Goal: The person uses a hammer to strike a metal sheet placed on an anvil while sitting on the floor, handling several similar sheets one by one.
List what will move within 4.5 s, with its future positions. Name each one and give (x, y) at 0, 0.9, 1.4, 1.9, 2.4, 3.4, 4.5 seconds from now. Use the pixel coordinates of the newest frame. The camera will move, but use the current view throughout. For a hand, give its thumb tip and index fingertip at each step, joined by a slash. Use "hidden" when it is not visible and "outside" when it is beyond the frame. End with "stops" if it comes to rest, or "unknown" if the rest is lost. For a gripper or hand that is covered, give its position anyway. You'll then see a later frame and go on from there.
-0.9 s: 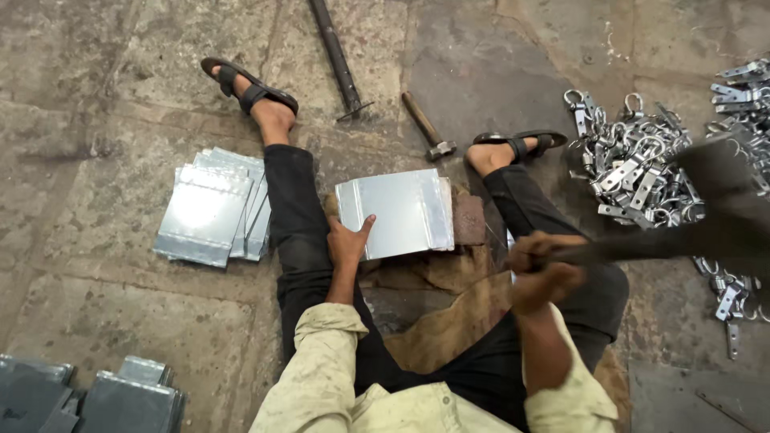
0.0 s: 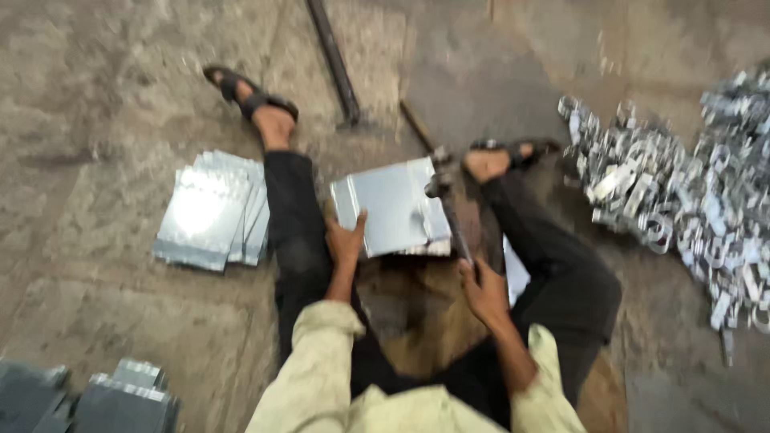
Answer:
hammer with dark head: (451, 218) (663, 208) (490, 200) (470, 228) (476, 256) (456, 252) (450, 217)
shiny creased metal sheet: (391, 207) (395, 208) (393, 206) (391, 213) (390, 204) (387, 200) (391, 223)
right hand: (465, 267)/(467, 269) (573, 267)/(548, 264) (500, 264)/(493, 264) (475, 278)/(475, 282) (461, 289)/(465, 281) (458, 295)/(461, 298) (449, 253)/(458, 248)

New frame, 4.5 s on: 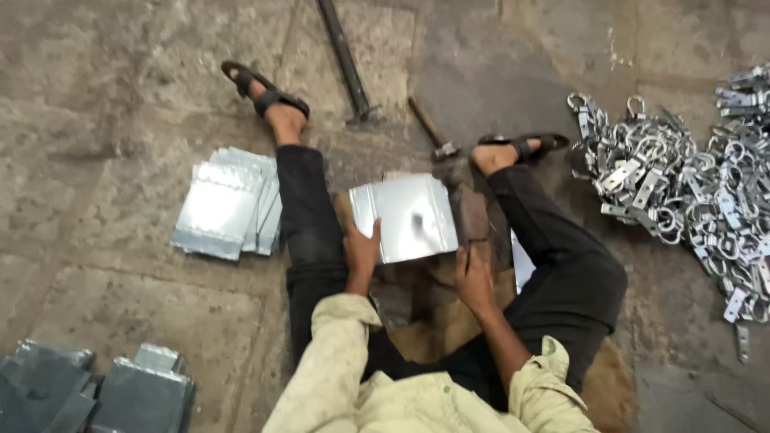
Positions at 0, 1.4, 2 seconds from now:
hammer with dark head: (461, 213) (470, 212) (482, 218)
shiny creased metal sheet: (403, 219) (395, 201) (403, 203)
left hand: (380, 218)/(352, 219) (377, 252)/(359, 257) (383, 200)/(364, 200)
right hand: (460, 249)/(469, 244) (483, 252)/(475, 268) (484, 253)/(482, 266)

